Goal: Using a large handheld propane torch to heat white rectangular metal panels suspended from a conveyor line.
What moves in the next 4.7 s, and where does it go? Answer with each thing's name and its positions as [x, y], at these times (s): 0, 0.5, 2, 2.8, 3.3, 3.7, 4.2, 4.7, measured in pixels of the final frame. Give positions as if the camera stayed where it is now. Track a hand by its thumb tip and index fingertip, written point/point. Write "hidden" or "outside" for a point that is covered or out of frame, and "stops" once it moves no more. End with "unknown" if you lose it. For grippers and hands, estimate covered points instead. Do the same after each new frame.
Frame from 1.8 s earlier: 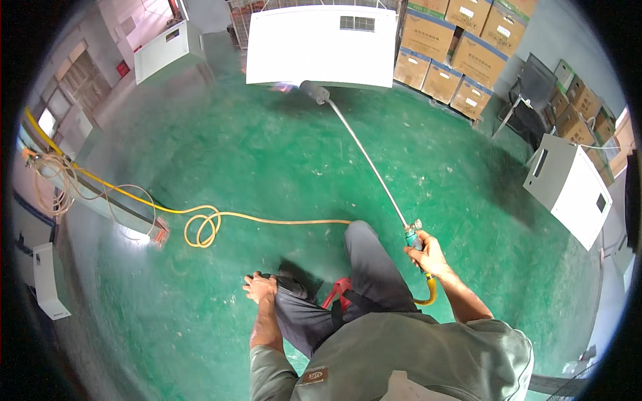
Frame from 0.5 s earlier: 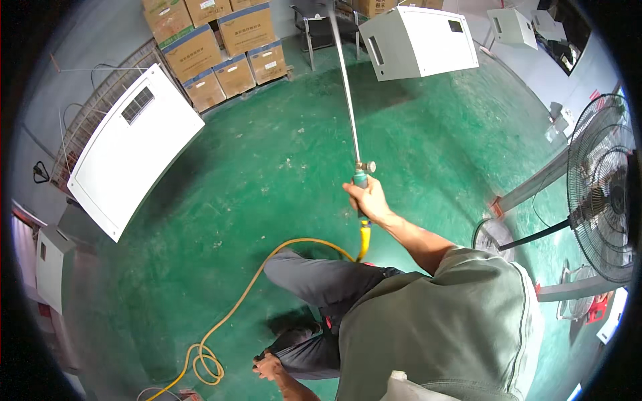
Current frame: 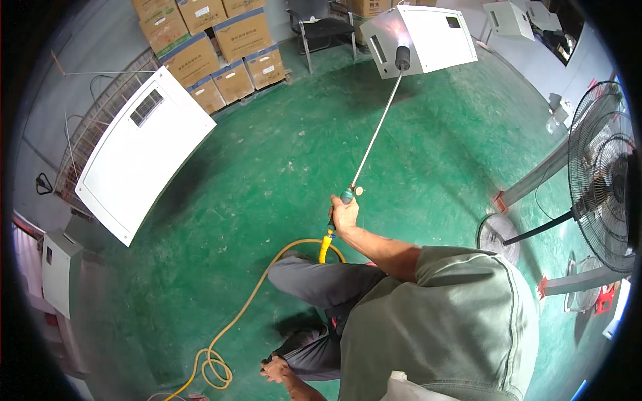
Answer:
long propane torch with yellow hose: [373, 138] [376, 144] [389, 120] [391, 100] [414, 82] [414, 99] [385, 116] [284, 150]
right hand: [332, 195]/[338, 198] [333, 196]/[340, 200] [366, 159]/[371, 164] [373, 135]/[375, 141] [391, 116]/[394, 121] [394, 139]/[397, 143] [391, 193]/[395, 194] [371, 223]/[378, 223]

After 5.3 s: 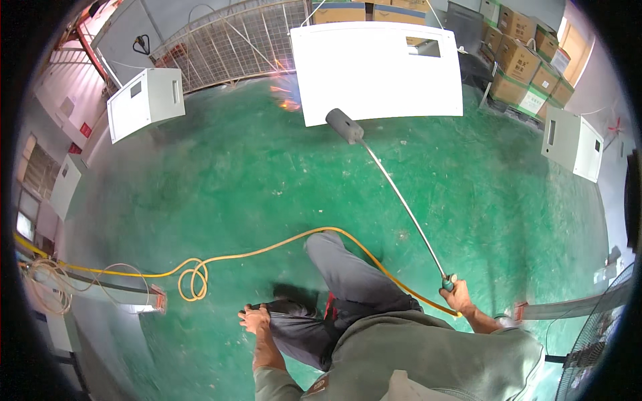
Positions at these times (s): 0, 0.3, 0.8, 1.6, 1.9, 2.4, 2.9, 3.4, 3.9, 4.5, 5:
long propane torch with yellow hose: [399, 195] [401, 207] [408, 207] [306, 162] [272, 137] [245, 145] [255, 113] [266, 115] [274, 117] [294, 112] [300, 109]
right hand: [442, 291]/[447, 291] [444, 294]/[447, 292] [439, 279]/[444, 276] [355, 223]/[357, 216] [312, 184]/[313, 176] [291, 184]/[294, 177] [288, 153]/[291, 151] [302, 156]/[308, 154] [308, 153]/[316, 151] [329, 154]/[335, 150] [336, 141]/[341, 135]

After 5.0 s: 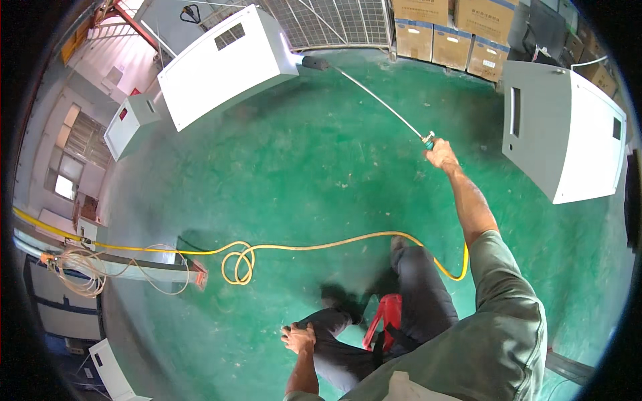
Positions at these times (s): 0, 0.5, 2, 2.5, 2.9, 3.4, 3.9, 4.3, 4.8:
long propane torch with yellow hose: [383, 103] [380, 96] [383, 120] [391, 141] [398, 181] [403, 178] [390, 202] [456, 174] [469, 191]
right hand: [424, 152]/[429, 144] [419, 134]/[423, 127] [418, 166]/[421, 163] [426, 192]/[428, 184] [443, 234]/[444, 223] [437, 243]/[441, 230] [434, 274]/[440, 261] [480, 269]/[487, 257] [493, 286]/[499, 274]

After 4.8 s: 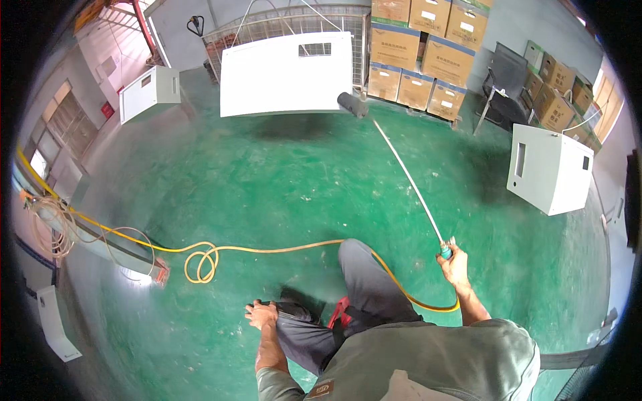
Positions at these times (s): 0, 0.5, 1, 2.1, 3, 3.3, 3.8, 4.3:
long propane torch with yellow hose: [410, 178] [403, 138] [342, 135] [372, 198] [519, 256] [527, 268] [517, 255] [515, 261]
right hand: [440, 256]/[444, 247] [423, 210]/[433, 198] [383, 208]/[391, 198] [396, 267]/[404, 258] [474, 293]/[479, 297] [477, 297]/[480, 301] [475, 284]/[477, 289] [475, 284]/[476, 288]

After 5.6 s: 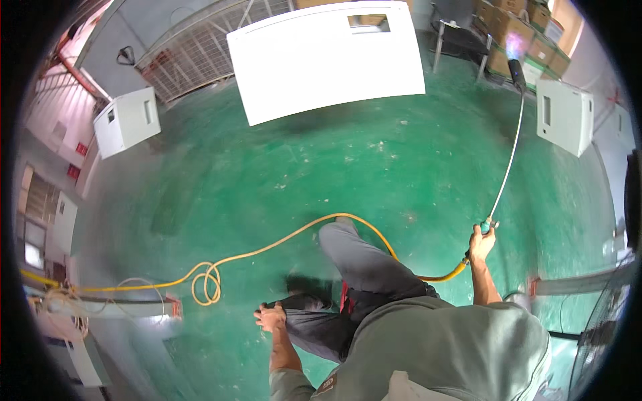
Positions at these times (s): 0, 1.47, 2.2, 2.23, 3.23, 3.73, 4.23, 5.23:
long propane torch with yellow hose: [513, 155] [408, 135] [420, 162] [422, 165] [441, 196] [350, 164] [251, 129] [267, 138]
left hand: [278, 305]/[263, 305] outside outside outside outside [261, 278]/[254, 271] unknown
right hand: [477, 225]/[480, 227] [442, 240]/[448, 233] [449, 258]/[453, 255] [451, 260]/[455, 257] [462, 268]/[466, 258] [391, 226]/[393, 215] [299, 177]/[303, 170] [315, 182]/[318, 178]

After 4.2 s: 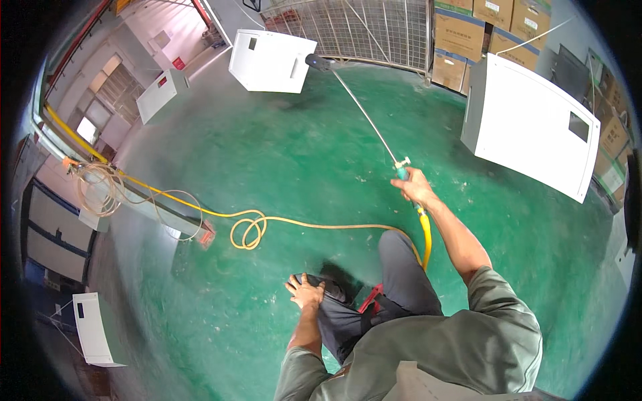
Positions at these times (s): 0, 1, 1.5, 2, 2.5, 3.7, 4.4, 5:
long propane torch with yellow hose: [369, 121] [376, 135] [390, 140] [388, 126] [382, 115] [392, 157] [374, 158] [388, 170]
right hand: [393, 181]/[398, 177] [400, 193]/[405, 191] [409, 196]/[412, 196] [402, 172]/[405, 173] [395, 158]/[399, 160] [412, 207]/[415, 206] [399, 206]/[403, 203] [428, 245]/[432, 242]

